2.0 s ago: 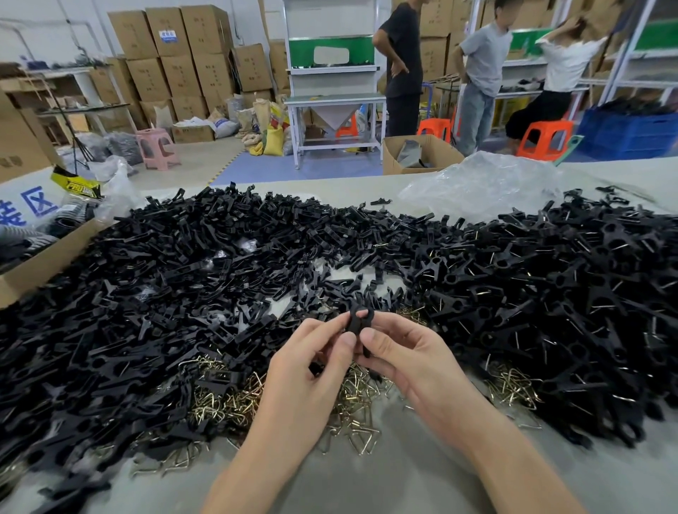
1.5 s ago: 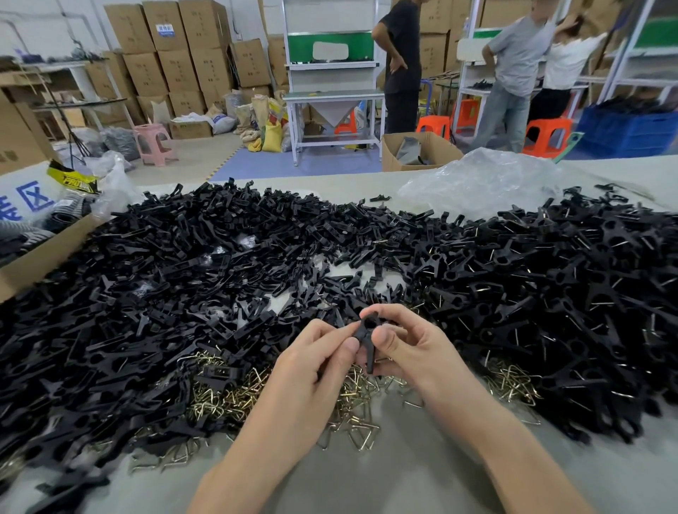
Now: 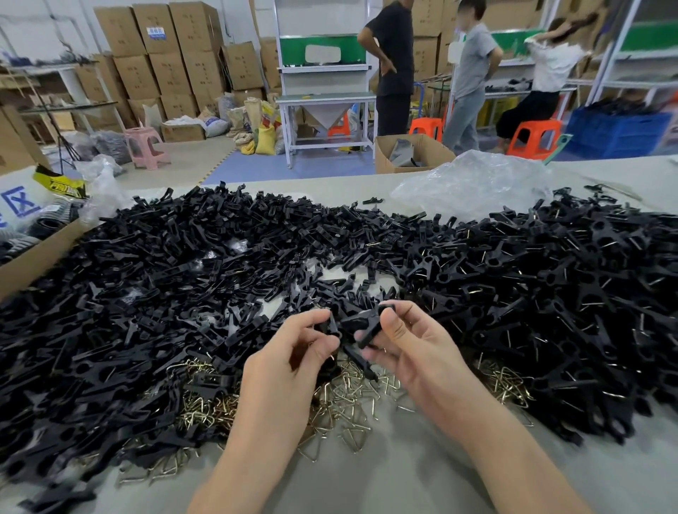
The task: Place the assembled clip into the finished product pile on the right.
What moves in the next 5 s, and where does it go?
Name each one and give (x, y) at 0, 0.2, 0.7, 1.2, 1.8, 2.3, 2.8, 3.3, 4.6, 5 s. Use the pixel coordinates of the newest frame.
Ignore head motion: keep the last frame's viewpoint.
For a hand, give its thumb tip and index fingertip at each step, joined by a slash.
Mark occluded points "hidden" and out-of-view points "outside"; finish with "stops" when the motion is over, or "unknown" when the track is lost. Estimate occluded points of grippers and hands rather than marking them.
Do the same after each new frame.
black plastic clip: (366, 323) (356, 333) (355, 334) (370, 324) (376, 322) (377, 321) (361, 326) (353, 327) (325, 359) (321, 363)
brass wire spring: hidden hidden hidden hidden (355, 338) (356, 339) (349, 341) (340, 338) hidden hidden
left hand: (330, 338)/(334, 318) (318, 331)/(337, 320) (326, 328)/(331, 312) (335, 332)/(352, 324) (349, 338)/(365, 337) (353, 341)/(362, 349) (344, 341)/(350, 358) (339, 335)/(337, 353) (297, 334)/(338, 409) (299, 335)/(330, 413)
right hand: (381, 315)/(373, 313) (368, 325)/(354, 324) (365, 318)/(332, 325) (386, 305)/(339, 321) (390, 305)/(346, 321) (397, 303)/(357, 317) (376, 323)/(357, 312) (367, 328)/(364, 311) (335, 356)/(318, 344) (320, 367)/(309, 345)

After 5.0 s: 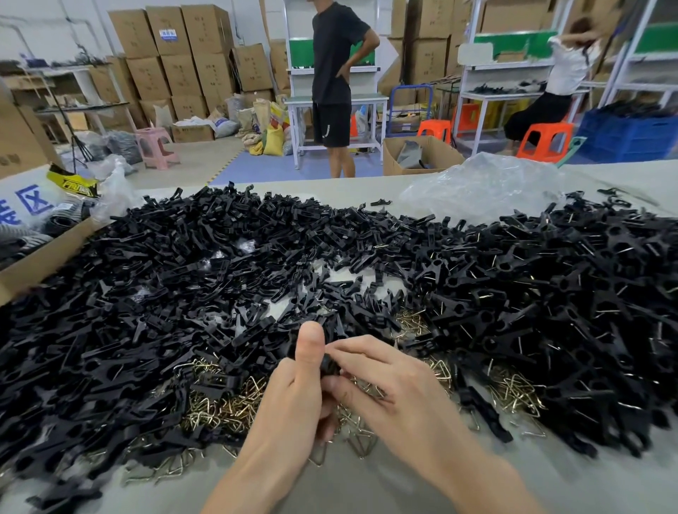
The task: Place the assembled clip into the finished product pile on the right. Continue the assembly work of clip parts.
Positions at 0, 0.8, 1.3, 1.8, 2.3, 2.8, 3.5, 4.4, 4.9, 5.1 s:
black plastic clip: (329, 366) (337, 364) (355, 334) hidden hidden hidden hidden hidden hidden hidden
black plastic clip: hidden hidden hidden hidden hidden (281, 318) (342, 327) (353, 326) (341, 344) (342, 344)
left hand: (308, 337)/(337, 417) (339, 339)/(350, 382) (344, 336)/(360, 390) (324, 333)/(324, 347) (296, 343)/(278, 329) (285, 323)/(281, 309) (312, 323)/(334, 314) (335, 334)/(348, 321) (327, 334)/(340, 310) (327, 333)/(345, 314)
right hand: (329, 370)/(317, 348) (331, 364)/(314, 350) (345, 350)/(331, 355) (374, 320)/(351, 310) (373, 325)/(345, 321) (365, 331)/(341, 323) (355, 327)/(346, 320) (366, 326)/(359, 301) (347, 341)/(336, 315) (350, 343)/(337, 316)

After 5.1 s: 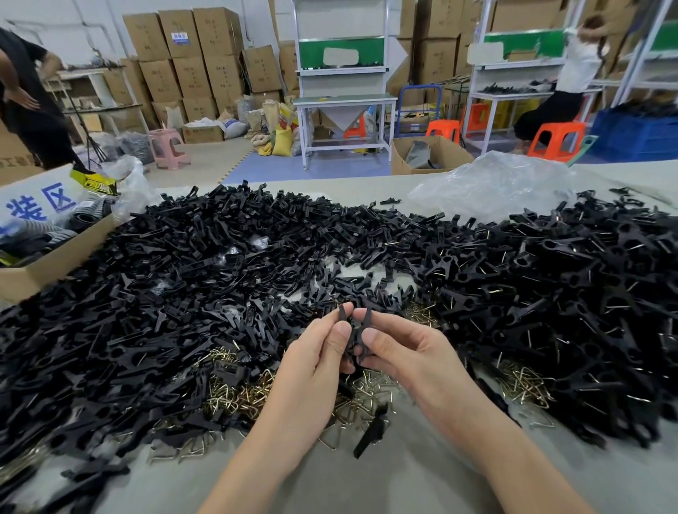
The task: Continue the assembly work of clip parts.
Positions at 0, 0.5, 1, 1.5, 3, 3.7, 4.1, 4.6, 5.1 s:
black plastic clip: (356, 334) (357, 334) (380, 304) (387, 303) (361, 334) (337, 351) (338, 350) hidden hidden
left hand: (342, 323)/(359, 305) (348, 324)/(365, 313) (346, 329)/(350, 306) (380, 394)/(373, 384) (331, 321)/(339, 337) (369, 337)/(391, 356) (367, 336)/(377, 364) (370, 329)/(379, 310) (369, 366)/(349, 328)
right hand: (364, 332)/(352, 306) (361, 329)/(352, 306) (379, 319)/(369, 304) (383, 316)/(384, 299) (358, 348)/(354, 316) (340, 370)/(324, 354) (335, 374)/(324, 335) (484, 262)/(474, 258) (387, 318)/(371, 311)

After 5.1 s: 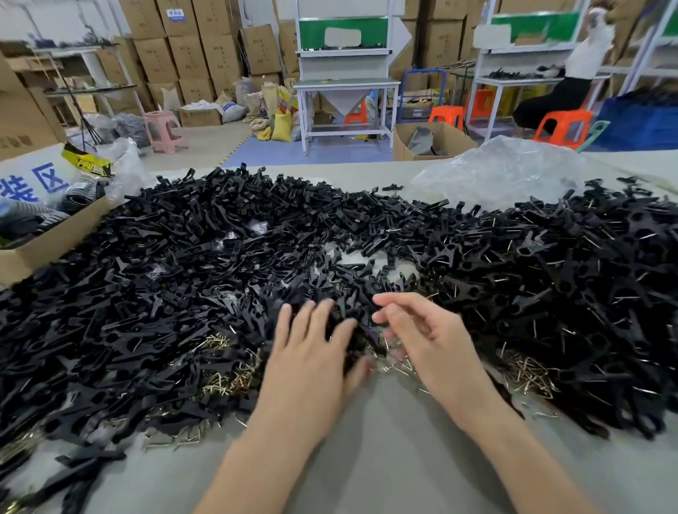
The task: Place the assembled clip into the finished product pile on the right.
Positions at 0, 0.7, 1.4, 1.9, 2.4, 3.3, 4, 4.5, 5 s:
black plastic clip: hidden (291, 299) (330, 325) (274, 307) (281, 309) (294, 314) (325, 331) (282, 309) (288, 311)
black plastic clip half: hidden (344, 336) (371, 309) hidden hidden hidden (352, 306) (410, 276) hidden
left hand: (371, 355)/(350, 316) (303, 298)/(293, 297) (352, 328)/(353, 304) (294, 284)/(317, 288) (295, 282)/(336, 301) (306, 291)/(315, 308) (357, 322)/(345, 318) (302, 288)/(314, 305) (308, 290)/(321, 303)
right hand: (390, 307)/(374, 298) (364, 345)/(348, 332) (372, 317)/(367, 308) (385, 293)/(374, 275) (335, 334)/(332, 318) (340, 333)/(335, 328) (366, 315)/(356, 299) (418, 277)/(431, 242) (352, 325)/(346, 303)

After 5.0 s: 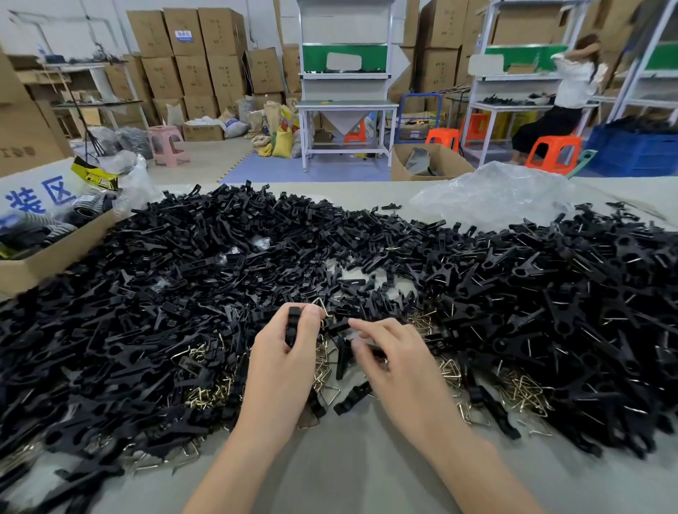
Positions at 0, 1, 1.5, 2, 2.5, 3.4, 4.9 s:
black plastic clip: (292, 325) (356, 327) (356, 329) (356, 331) (360, 329) (384, 318) (365, 321)
left hand: (312, 305)/(323, 318) (343, 327)/(347, 298) (343, 326)/(347, 314) (345, 328)/(347, 322) (342, 332)/(359, 325) (343, 378)/(346, 365) (335, 323)/(345, 346)
right hand: (353, 340)/(347, 319) (369, 337)/(353, 320) (363, 334)/(352, 320) (360, 336)/(348, 319) (361, 338)/(353, 311) (386, 318)/(386, 303) (372, 322)/(359, 306)

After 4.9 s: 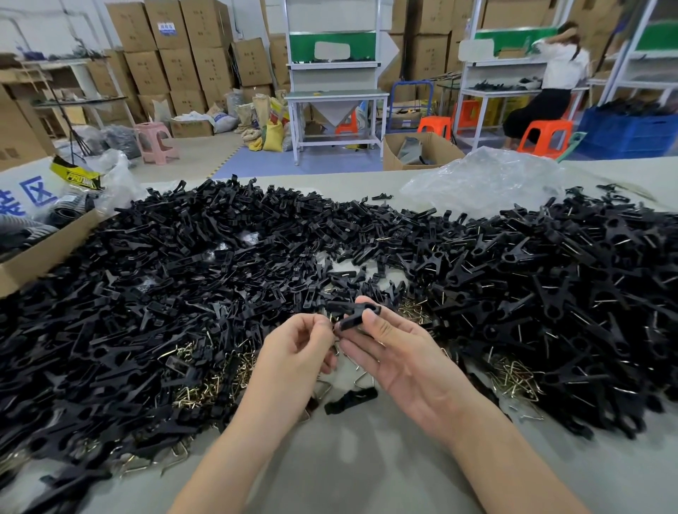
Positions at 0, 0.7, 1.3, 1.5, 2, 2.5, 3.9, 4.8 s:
black plastic clip: (353, 314) (349, 320) (358, 313) (353, 317) (349, 325) (342, 351) (365, 299) hidden
left hand: (324, 317)/(334, 339) (330, 330)/(339, 333) (322, 314)/(333, 330) (329, 320)/(337, 335) (335, 326)/(332, 352) (349, 317)/(375, 369) (347, 314)/(377, 329) (278, 337)/(277, 323)
right hand: (360, 314)/(346, 299) (358, 327)/(345, 307) (370, 321)/(358, 297) (363, 329)/(352, 304) (356, 339)/(346, 314) (344, 346)/(316, 331) (352, 316)/(356, 296) (357, 350)/(339, 323)

